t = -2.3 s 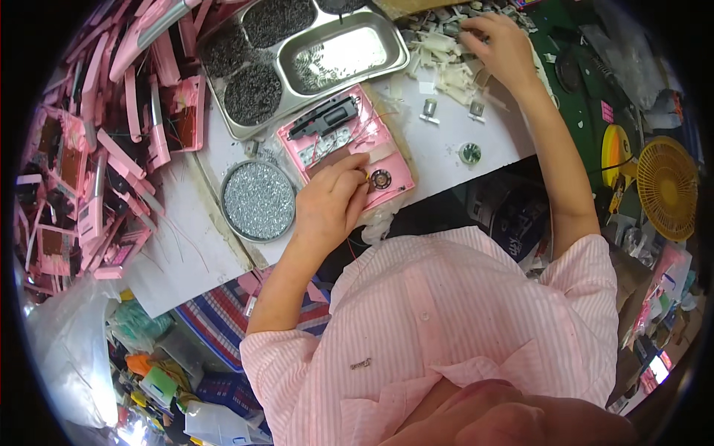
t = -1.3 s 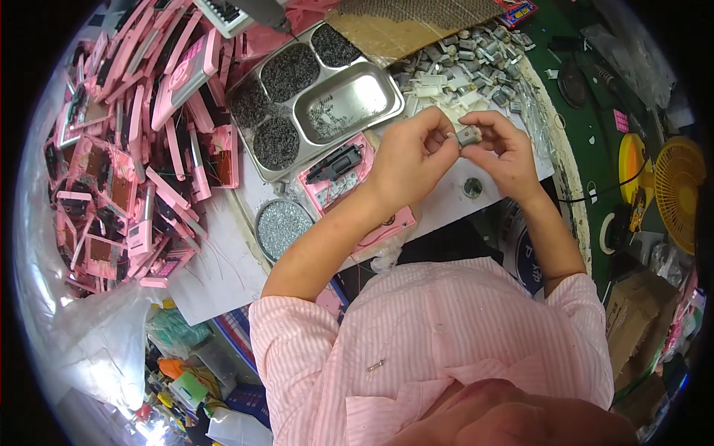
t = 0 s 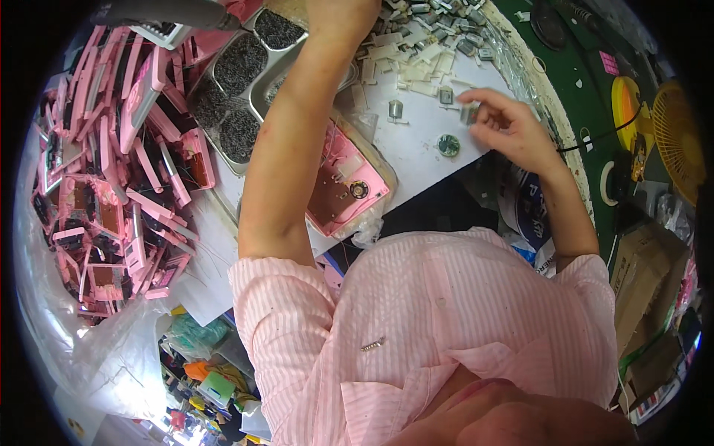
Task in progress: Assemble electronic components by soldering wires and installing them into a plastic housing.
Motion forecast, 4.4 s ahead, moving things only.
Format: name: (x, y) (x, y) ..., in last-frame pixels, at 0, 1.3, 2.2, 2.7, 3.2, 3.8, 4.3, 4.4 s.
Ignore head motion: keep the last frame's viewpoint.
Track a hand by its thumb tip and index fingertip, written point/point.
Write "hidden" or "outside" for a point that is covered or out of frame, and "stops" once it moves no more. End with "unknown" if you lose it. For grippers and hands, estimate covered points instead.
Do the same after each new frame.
small metal motor: (470, 113) (391, 187) (390, 208) (384, 184) (379, 143) (342, 141) stops
left hand: outside (384, 207)/(368, 190) (375, 216)/(370, 208) (339, 170)/(326, 162) (344, 147)/(333, 143) (315, 168)/(308, 166) (311, 162)/(305, 158) (312, 162)/(305, 156)
right hand: (473, 131)/(457, 103) (400, 202)/(378, 176) (399, 213)/(380, 204) (399, 187)/(380, 181) (391, 147)/(373, 131) (353, 144)/(337, 133) (340, 151)/(327, 138) (334, 159)/(324, 148)

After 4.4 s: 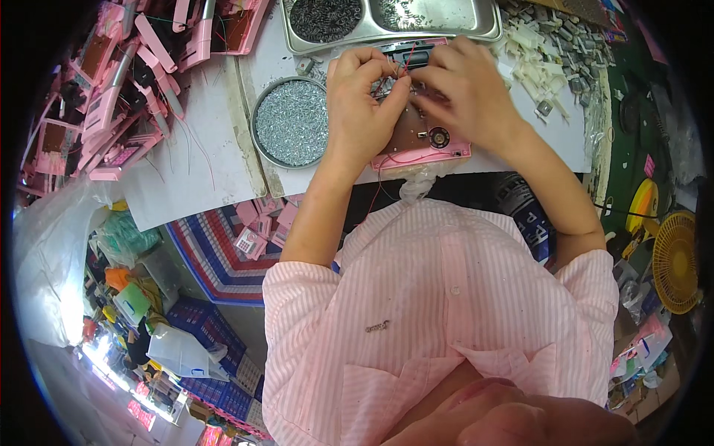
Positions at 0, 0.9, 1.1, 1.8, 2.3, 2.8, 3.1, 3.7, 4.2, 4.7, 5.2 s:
black soldering iron: hidden hidden hidden hidden (570, 148) (525, 139) (521, 137) (523, 141) (529, 138) (522, 131) (515, 128)
left hand: (401, 83)/(396, 72) (415, 99)/(408, 75) (433, 107)/(434, 94) (434, 93)/(434, 90) (432, 94)/(431, 88) unknown
right hand: (425, 94)/(423, 77) (442, 110)/(441, 98) (455, 110)/(453, 100) (662, 152)/(665, 158) (577, 156)/(581, 144) (513, 139)/(520, 123) (509, 138)/(515, 121) (513, 146)/(518, 127) (519, 142)/(525, 124) (510, 134)/(516, 116) (503, 132)/(508, 114)

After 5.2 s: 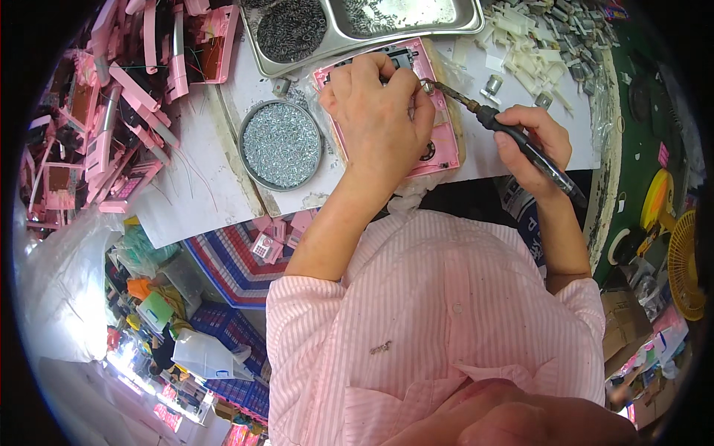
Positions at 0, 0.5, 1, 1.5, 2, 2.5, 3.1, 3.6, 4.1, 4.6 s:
black soldering iron: (509, 132) (513, 129) (530, 123) (511, 92) (424, 62) (465, 76) (480, 123) (475, 118) (475, 117) (476, 112)
left hand: (418, 97)/(414, 92) (419, 97)/(414, 92) (406, 112)/(381, 89) (380, 99)/(375, 93) (384, 99)/(385, 96) (386, 96)/(381, 98) (380, 89)/(373, 92) stops
right hand: (495, 137)/(500, 116) (501, 135)/(507, 114) (520, 128)/(526, 108) (495, 109)/(501, 73) (399, 88)/(386, 34) (444, 94)/(441, 56) (466, 131)/(465, 104) (462, 128)/(454, 105) (465, 125)/(453, 108) (465, 121)/(452, 99)

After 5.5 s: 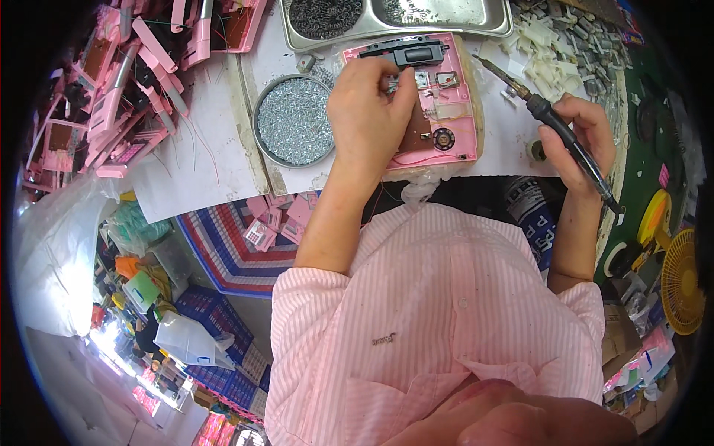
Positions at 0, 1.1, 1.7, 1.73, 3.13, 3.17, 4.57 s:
black soldering iron: (554, 123) (492, 104) (539, 166) (539, 166) (544, 164) (543, 164) (682, 227)
left hand: (404, 76)/(393, 75) (442, 121)/(440, 114) (446, 126)/(446, 122) (446, 126)/(445, 122) (435, 139)/(440, 135) (435, 139)/(439, 135) (425, 140)/(433, 135)
right hand: (542, 131)/(557, 104) (462, 117)/(459, 84) (520, 169)/(517, 152) (519, 168)/(516, 152) (525, 173)/(522, 155) (525, 173)/(522, 155) (682, 211)/(684, 210)

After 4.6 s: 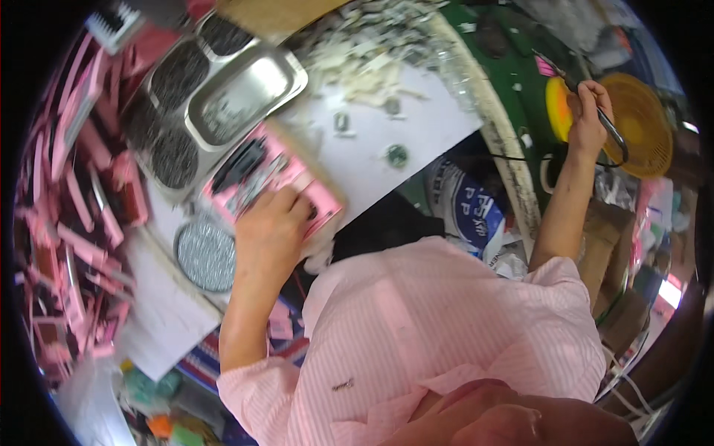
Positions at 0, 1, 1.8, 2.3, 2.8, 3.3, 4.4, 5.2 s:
black soldering iron: (586, 100) hidden hidden (540, 28) hidden hidden hidden hidden
pink plastic back cover: hidden hidden hidden hidden hidden outside (158, 205) (268, 196)
left hand: (299, 219)/(303, 211) (272, 200)/(276, 181) (271, 191)/(268, 169) (269, 194)/(266, 172) (296, 238)/(288, 184) (293, 248)/(296, 199) (150, 253)/(122, 220) (284, 244)/(279, 264)
right hand: (579, 85)/(581, 82) (325, 212)/(311, 191) (289, 158)/(303, 146) (293, 178)/(296, 174) outside outside (234, 41)/outside (324, 181)/(290, 138)

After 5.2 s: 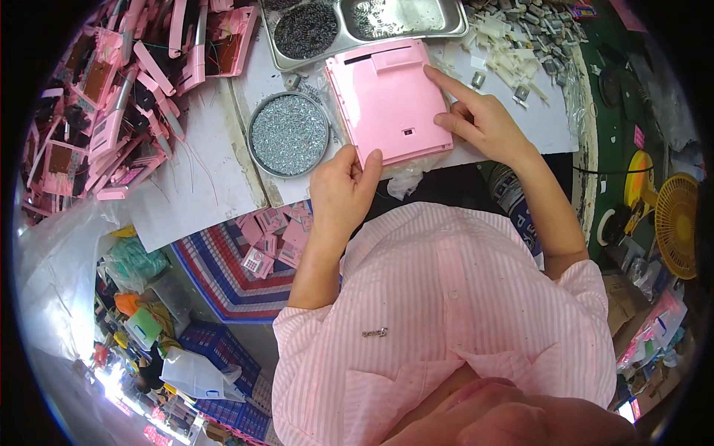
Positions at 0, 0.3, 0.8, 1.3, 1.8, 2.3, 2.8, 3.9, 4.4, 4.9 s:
grey electric screwdriver: hidden hidden hidden outside (556, 110) (530, 92) (582, 157) (603, 150) (593, 134) (594, 87)
left hand: (379, 154)/(360, 172) (372, 157)/(359, 177) (320, 131)/(310, 139) (301, 133)/(295, 136) (396, 150)/(393, 147) (349, 129)/(331, 121) (316, 129)/(312, 128) (453, 150)/(442, 142) (429, 148)/(418, 131) (276, 120)/(273, 127)
right hand: (441, 118)/(429, 67) (437, 120)/(417, 71) (464, 61)/(454, 29) outside (498, 157)/(459, 101) (451, 118)/(436, 86) (501, 165)/(508, 134) (562, 179)/(545, 125) (572, 166)/(548, 114) (521, 75)/(509, 47)

